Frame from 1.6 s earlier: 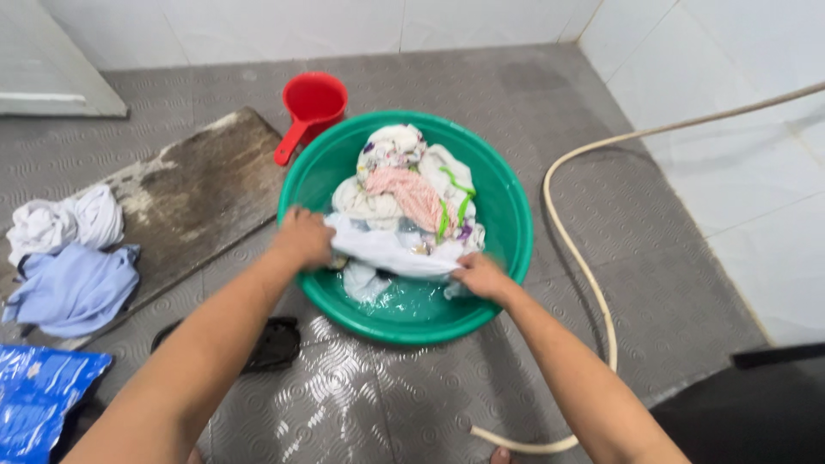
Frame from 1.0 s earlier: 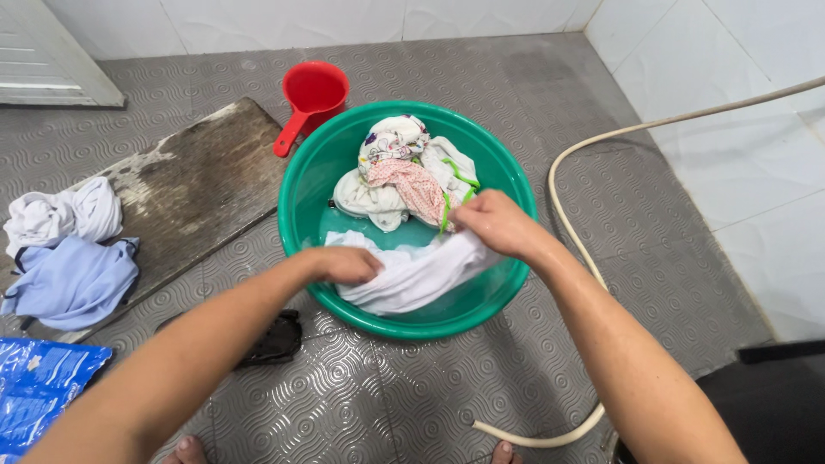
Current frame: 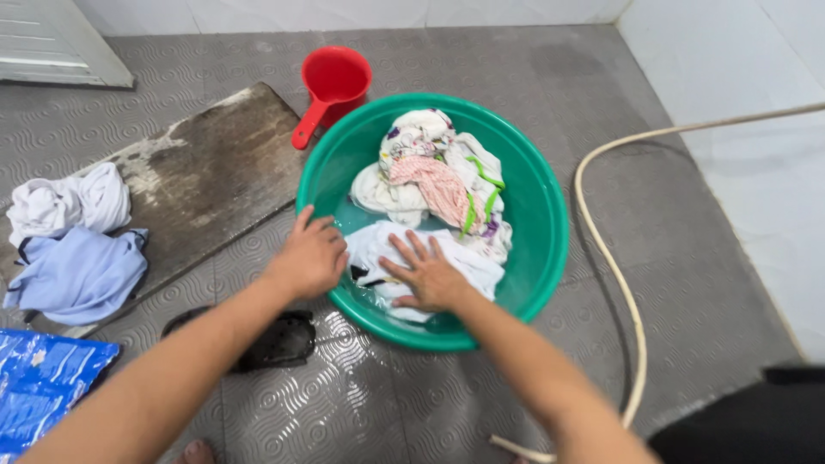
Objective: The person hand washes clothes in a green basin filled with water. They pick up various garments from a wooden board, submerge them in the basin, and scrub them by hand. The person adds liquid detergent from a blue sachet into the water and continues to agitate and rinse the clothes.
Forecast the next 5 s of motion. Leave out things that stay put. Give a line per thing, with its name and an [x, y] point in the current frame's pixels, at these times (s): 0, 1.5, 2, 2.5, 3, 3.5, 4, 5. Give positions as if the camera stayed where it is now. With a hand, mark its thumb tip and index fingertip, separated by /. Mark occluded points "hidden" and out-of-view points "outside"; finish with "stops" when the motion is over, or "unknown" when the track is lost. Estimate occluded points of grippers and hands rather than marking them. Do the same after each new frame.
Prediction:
white shirt: [419, 268] [414, 274] [426, 246] [528, 144] [415, 263] [422, 267] [433, 227] [456, 186]
left hand: [345, 260]/[339, 253] [370, 254]/[378, 231] [392, 271]/[391, 206] [398, 130]/[407, 118] [347, 200]/[346, 171] [355, 270]/[356, 258] [423, 288]/[414, 205] [438, 154]/[457, 143]
right hand: [394, 308]/[379, 260] [454, 300]/[464, 286] [440, 181]/[429, 197] [728, 65]/[690, 80] [499, 260]/[507, 268] [431, 319]/[430, 311] [460, 153]/[442, 164] [499, 189]/[480, 181]

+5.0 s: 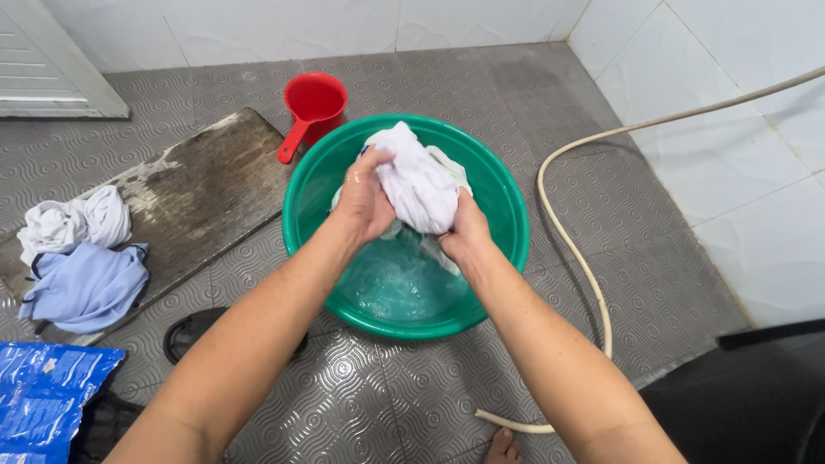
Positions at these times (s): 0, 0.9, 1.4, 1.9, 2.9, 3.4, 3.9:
white shirt: [415, 183] [400, 166] [426, 184] [422, 216] [406, 229] [361, 204] [187, 168]
left hand: [392, 152]/[410, 144] [397, 149]/[387, 138] [424, 155]/[428, 149] [422, 187]/[441, 191] [404, 200]/[419, 202] [337, 190]/[365, 187] [168, 164]/[178, 159]
right hand: [456, 184]/[440, 180] [446, 181]/[412, 203] [446, 169]/[434, 161] [428, 194]/[427, 197] [407, 195]/[404, 199] [385, 158]/[362, 157] [384, 194]/[372, 204]

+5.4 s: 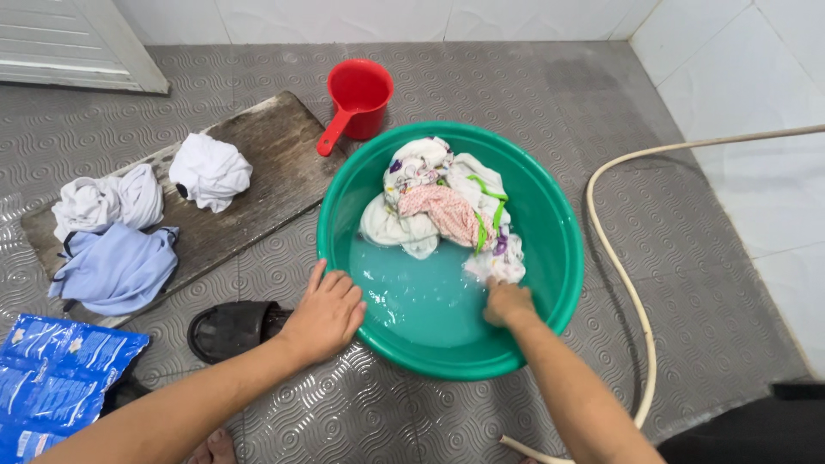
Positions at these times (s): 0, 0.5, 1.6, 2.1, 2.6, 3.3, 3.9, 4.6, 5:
small blue detergent sachet: hidden hidden hidden outside outside outside outside [461, 154] [450, 189]
black knife: hidden hidden hidden hidden outside outside outside [582, 21] [479, 71]
left hand: [361, 309]/[355, 301] [63, 319]/[51, 294] [287, 218]/[282, 139] [707, 250]/[771, 187] outside [824, 381]/outside [759, 280]/[687, 222] [412, 87]/[421, 78] [447, 119]/[452, 114]
right hand: [492, 309]/[494, 281] [367, 257]/[374, 244] [574, 181]/[592, 137] outside outside outside outside [567, 90]/[553, 95] [466, 133]/[475, 113]

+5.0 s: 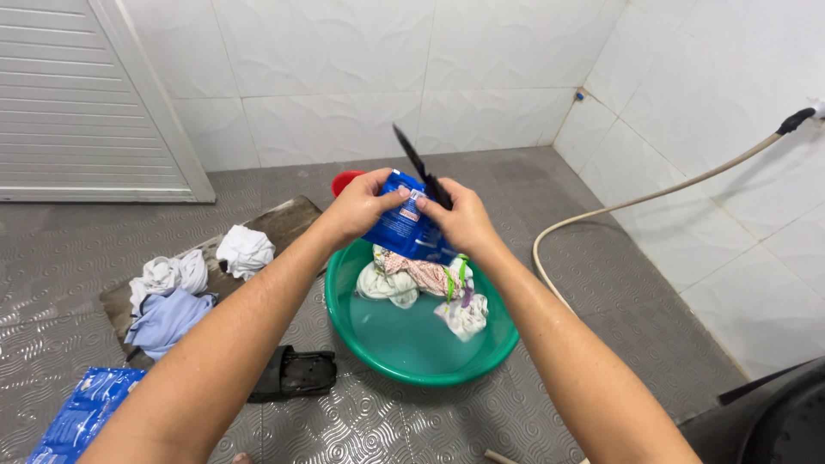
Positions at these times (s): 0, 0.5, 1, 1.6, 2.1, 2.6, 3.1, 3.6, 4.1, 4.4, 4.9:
small blue detergent sachet: [406, 222] [412, 206] [405, 210] [433, 219] [424, 209] [434, 235] [457, 240] [495, 243] [473, 221] [458, 214] [445, 205]
black knife: [421, 169] [434, 172] [420, 201] [496, 211] [472, 173] [470, 214] [594, 219] outside outside outside hidden
left hand: [406, 194]/[410, 192] [391, 171]/[391, 176] [387, 179]/[393, 174] [407, 196]/[421, 157] [411, 183]/[419, 186] [425, 211]/[428, 214] [446, 215]/[445, 217] [478, 214]/[477, 216] [452, 188]/[451, 191] [443, 185]/[441, 186] [431, 192]/[426, 192]
right hand: [418, 201]/[423, 191] [441, 187]/[447, 199] [430, 217]/[452, 225] [495, 211]/[505, 227] [469, 188]/[481, 209] [457, 218]/[467, 237] [596, 243]/[608, 237] outside outside [745, 266]/outside [478, 218]/[519, 166]

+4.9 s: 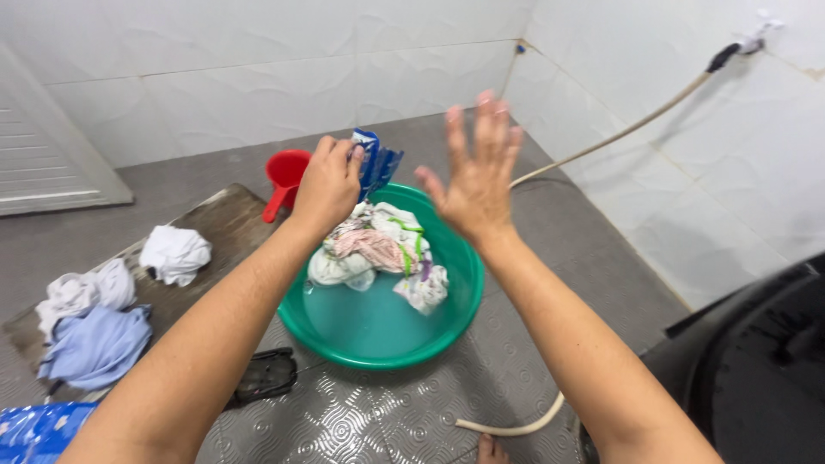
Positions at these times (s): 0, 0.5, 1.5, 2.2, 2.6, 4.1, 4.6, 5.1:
small blue detergent sachet: [373, 164] [371, 216] [425, 276] [410, 263] [402, 251] [444, 324] [437, 335] [405, 323]
left hand: [361, 151]/[357, 152] [361, 190]/[367, 202] [389, 259]/[384, 249] [387, 253]/[383, 248] [379, 252]/[378, 248] [401, 318]/[402, 293] [404, 289]/[413, 274] [344, 310]/[343, 311]
right hand: [415, 174]/[449, 110] [373, 237]/[366, 182] [398, 246]/[396, 240] [388, 242]/[388, 230] [392, 230]/[400, 214] [413, 308]/[428, 286] [399, 306]/[416, 294] [388, 321]/[399, 316]

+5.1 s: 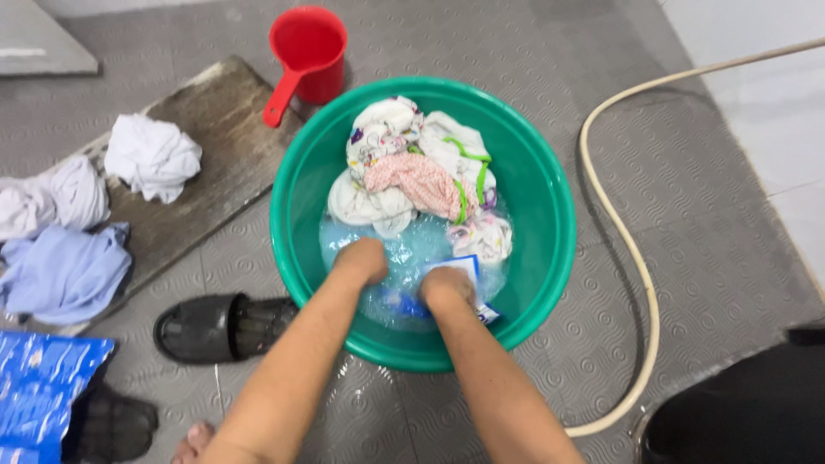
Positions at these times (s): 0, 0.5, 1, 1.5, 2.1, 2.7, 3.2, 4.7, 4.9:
small blue detergent sachet: [451, 284] [454, 267] [415, 255] [413, 262] [426, 248] [434, 234] [420, 248] [431, 253] [432, 252]
left hand: [380, 262]/[377, 260] [409, 242]/[397, 240] [414, 238]/[412, 217] [410, 235]/[406, 233] [386, 224]/[380, 227] [405, 213]/[405, 221] [415, 223]/[422, 233] stops
right hand: [432, 279]/[445, 272] [421, 255]/[423, 255] [419, 236]/[424, 238] [412, 242]/[418, 238] [438, 239]/[446, 236] [448, 210]/[457, 216] [423, 226]/[428, 236] [423, 231]/[424, 235] [424, 222]/[428, 232]

